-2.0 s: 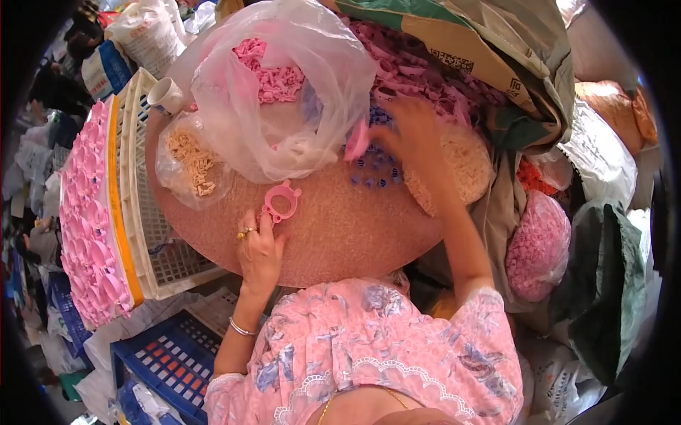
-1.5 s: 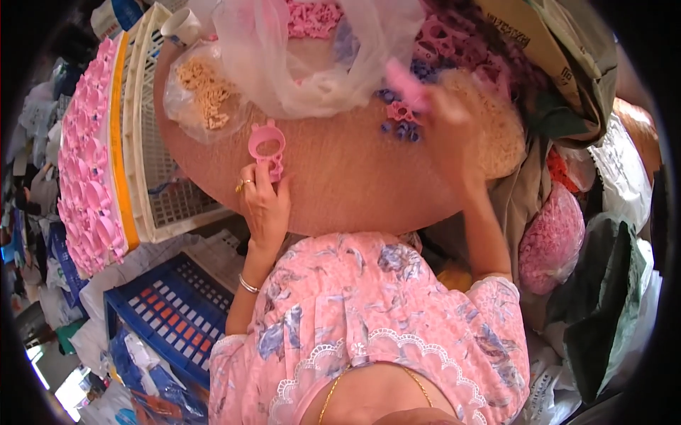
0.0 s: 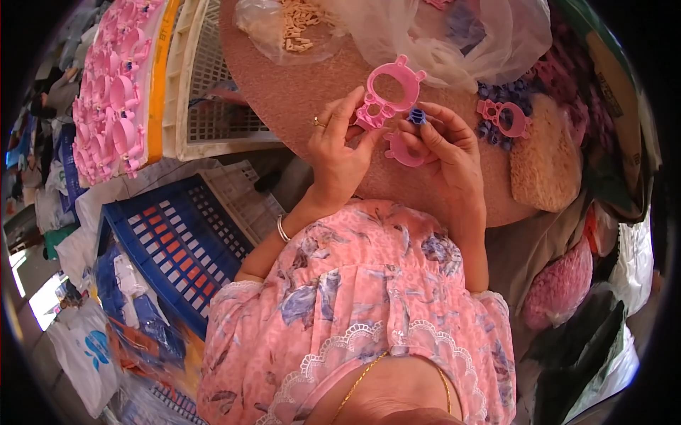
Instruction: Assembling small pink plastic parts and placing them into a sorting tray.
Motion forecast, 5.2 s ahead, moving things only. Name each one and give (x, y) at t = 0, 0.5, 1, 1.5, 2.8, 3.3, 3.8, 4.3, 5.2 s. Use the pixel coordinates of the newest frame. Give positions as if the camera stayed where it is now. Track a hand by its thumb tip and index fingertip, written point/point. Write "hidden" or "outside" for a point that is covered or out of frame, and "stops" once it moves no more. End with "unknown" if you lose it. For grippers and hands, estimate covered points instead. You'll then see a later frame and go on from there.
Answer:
pink bear-shaped plastic shell: (389, 92) (397, 102) (404, 105) (400, 103) (348, 87) stops
pink bear-shaped plastic shell: (408, 148) (408, 148) (408, 148) (408, 148) (417, 143) (383, 162) (397, 117) (396, 124) (384, 135)
small blue plastic button: (417, 116) (391, 127) (388, 130) (383, 123) (334, 99) stops
small blue plastic button: hidden hidden hidden hidden hidden (464, 138) (441, 134) (387, 137) (383, 141)
left hand: (378, 127)/(361, 90) (391, 139)/(377, 99) (390, 145)/(386, 108) (384, 138)/(376, 103) (399, 160)/(414, 122) (358, 151)/(389, 129) (402, 152)/(386, 122) (387, 150)/(377, 125) (384, 155)/(372, 126)
right hand: (426, 123)/(417, 102) (411, 125)/(404, 114) (407, 123)/(404, 112) (394, 132)/(402, 120) (486, 139)/(490, 133) (472, 141)/(473, 130) (452, 139)/(449, 130) (407, 134)/(396, 124) (401, 143)/(387, 128)

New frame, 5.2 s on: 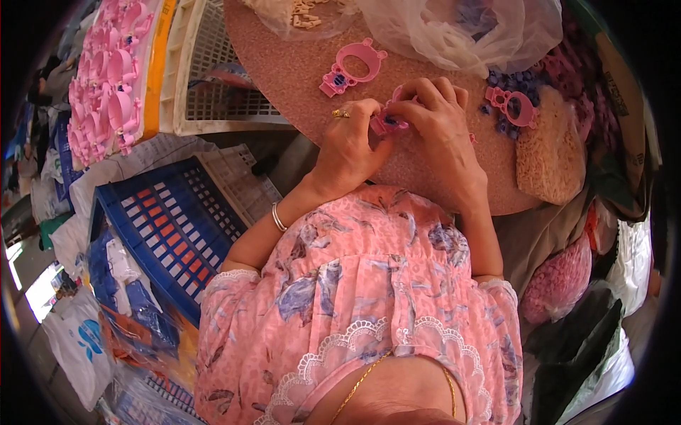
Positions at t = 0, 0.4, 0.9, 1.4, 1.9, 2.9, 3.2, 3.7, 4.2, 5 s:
pink bear-shaped plastic shell: (393, 113) (402, 101) (376, 92) (376, 72) stops
pink bear-shaped plastic shell: (471, 137) (471, 137) (471, 137) (471, 137) (466, 136) (447, 133) (447, 134) (434, 132) (442, 106) (445, 108)
small blue plastic button: (389, 120) (388, 113) (370, 109) (372, 89) stops
small blue plastic button: hidden hidden hidden hidden (462, 151) (456, 142) (457, 141) (460, 146) (440, 122) hidden
left hand: (389, 136)/(379, 104) (390, 131)/(379, 106) (370, 125)/(352, 103) (430, 147)/(435, 113) (421, 120)/(436, 115) (404, 140)/(413, 129) (404, 142)/(414, 131) (413, 129)/(419, 114) (415, 131)/(420, 118) (418, 147)/(417, 119)
right hand: (407, 124)/(394, 107) (411, 133)/(391, 117) (503, 126)/(504, 108) (487, 120)/(489, 107) (478, 144)/(471, 135) (453, 148)/(465, 147) (453, 147)/(465, 148) (469, 153)/(473, 145) (456, 129)/(455, 119) (436, 126)/(438, 117)

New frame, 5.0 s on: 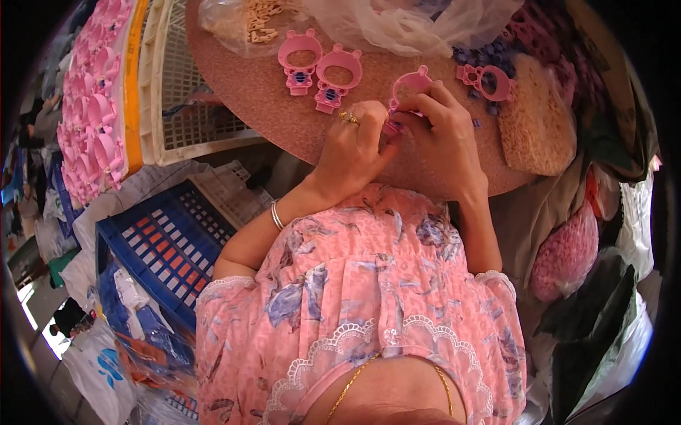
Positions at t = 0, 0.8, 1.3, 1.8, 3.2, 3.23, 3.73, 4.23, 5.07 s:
pink bear-shaped plastic shell: (408, 97) (393, 98) (378, 80) stops
pink bear-shaped plastic shell: (487, 81) (487, 81) (487, 81) (474, 86) (400, 101) (399, 101) (404, 119) (411, 114) (426, 125)
small blue plastic button: hidden (383, 114) (369, 90) stops
small blue plastic button: hidden hidden (463, 118) (479, 116) (435, 126) (433, 124) (427, 124) (449, 111) (431, 104)
left hand: (393, 140)/(386, 112) (383, 130)/(371, 111) (358, 109)/(349, 92) (386, 128)/(379, 105) (418, 141)/(401, 96) (417, 141)/(400, 96) (412, 146)/(407, 100) (394, 127)/(398, 100) (414, 151)/(405, 112)
right hand: (407, 116)/(408, 106) (481, 117)/(481, 109) (455, 125)/(463, 116) (464, 123)/(474, 114) (439, 135)/(440, 119) (438, 135)/(439, 119) (434, 128)/(434, 116) (456, 123)/(457, 108) (448, 117)/(454, 108)

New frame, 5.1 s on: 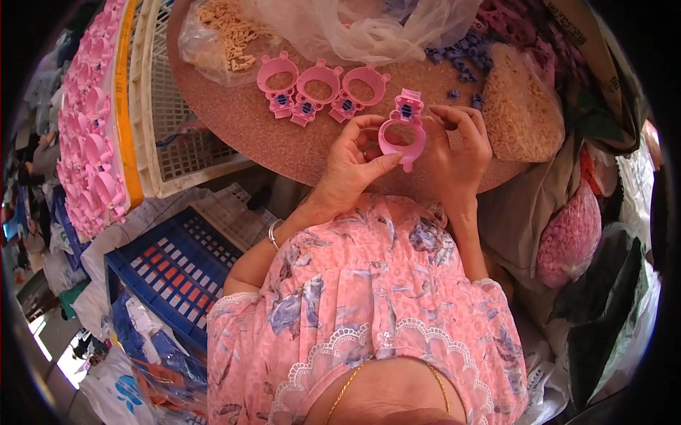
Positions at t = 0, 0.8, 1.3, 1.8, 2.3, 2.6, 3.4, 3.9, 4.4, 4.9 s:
pink bear-shaped plastic shell: (278, 82) (278, 82) (278, 82) (278, 82) (278, 82) (278, 82) (278, 82) (276, 80) (280, 64) (294, 68)
pink bear-shaped plastic shell: (403, 132) (426, 126) (424, 122) (415, 102) (368, 120) (334, 146) stops
small blue plastic button: (406, 110) (437, 139) (411, 137) (391, 127) (372, 134) stops
tiny beige plastic peg: hidden hidden hidden hidden hidden hidden (338, 73) (323, 79) (284, 85) (285, 92)
left hand: (399, 158)/(387, 121) (369, 140)/(366, 121) (400, 162)/(386, 129) (393, 146)/(381, 116) (373, 154)/(357, 130) (381, 154)/(367, 130) (300, 111)/(265, 109) (283, 100)/(254, 90) (300, 98)/(280, 76) (314, 105)/(291, 76)
right hand: (428, 119)/(433, 109) (448, 139)/(445, 140) (428, 145)/(422, 138) (467, 113)/(465, 104) (348, 30)/(333, 24) (269, 38)/(265, 35) (350, 77)/(341, 67) (337, 82)/(331, 73) (309, 87)/(297, 77) (311, 89)/(300, 80)

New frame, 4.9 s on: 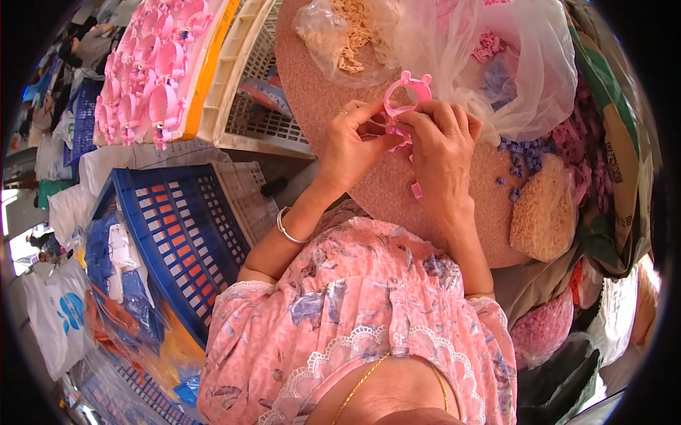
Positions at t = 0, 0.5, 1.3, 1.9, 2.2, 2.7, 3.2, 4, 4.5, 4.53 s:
pink bear-shaped plastic shell: (405, 102) (404, 105) (377, 98) (345, 102) (335, 102) (346, 100) stops
pink bear-shaped plastic shell: (402, 142) (402, 142) (402, 142) (402, 142) (402, 142) (402, 142) (399, 128) (389, 122) (390, 126) (391, 128)
small blue plastic button: hidden hidden (373, 122) (343, 119) (333, 118) (343, 117) stops
tiny beige plastic peg: (391, 118) (392, 125) (366, 114) hidden hidden hidden hidden hidden hidden hidden
left hand: (399, 138)/(392, 104) (399, 145)/(393, 110) (377, 131)/(378, 109) (338, 125)/(327, 103) (326, 122)/(314, 102) (384, 155)/(379, 122) (390, 154)/(380, 125) (388, 153)/(370, 128) (392, 158)/(373, 134) (393, 159)/(374, 136)
right hand: (409, 127)/(406, 115) (409, 134)/(410, 124) (437, 120)/(438, 107) (532, 140)/(534, 132) (560, 204)/(562, 198) (579, 208)/(581, 206) (455, 137)/(453, 125) (415, 130)/(407, 117) (410, 135)/(405, 125) (407, 133)/(402, 122)

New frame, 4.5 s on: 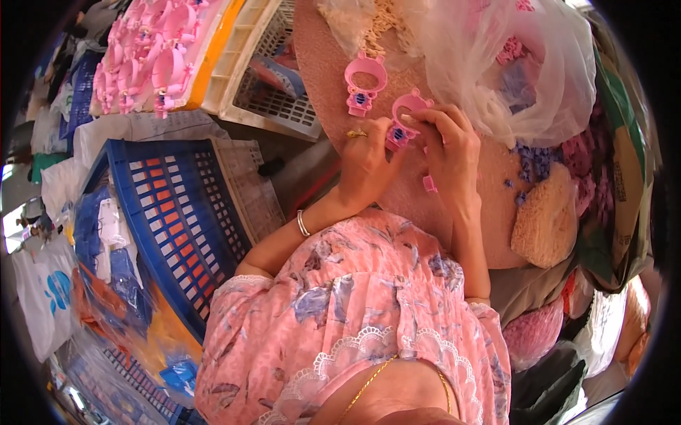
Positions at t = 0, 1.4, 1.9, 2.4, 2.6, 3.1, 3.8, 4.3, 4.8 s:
pink bear-shaped plastic shell: (365, 83) (402, 87) (403, 93) (406, 75) (418, 78) (373, 74) (402, 70) (424, 82) (431, 92)
pink bear-shaped plastic shell: (406, 116) (414, 128) stops
small blue plastic button: (360, 99) (386, 108) (391, 101) (395, 95) (405, 98) (364, 96) (391, 89) (410, 103) (415, 113)
tiny beige plastic peg: hidden (379, 95) (389, 91) (399, 87) (403, 86) (396, 82) (386, 77) (408, 92) hidden
tiny beige plastic peg: (405, 117) (403, 109) (410, 105) (417, 101) (420, 99) (379, 92) (405, 88) hidden hidden
small pink plastic arm piece: hidden hidden hidden hidden hidden hidden (480, 102) (443, 120) (444, 116)
left hand: (404, 148)/(388, 122) (389, 128)/(366, 102) (378, 130)/(394, 103) (383, 89)/(391, 81) (395, 88)/(408, 79) (357, 86)/(367, 80) (378, 80)/(390, 78) (401, 93)/(410, 78) (407, 106)/(411, 83)
right hand: (423, 122)/(420, 111) (433, 86)/(428, 71) (421, 102)/(415, 94) (458, 100)/(470, 80) (450, 90)/(454, 68) (508, 59)/(505, 52) (493, 107)/(485, 85) (441, 124)/(454, 109) (437, 120)/(451, 106)

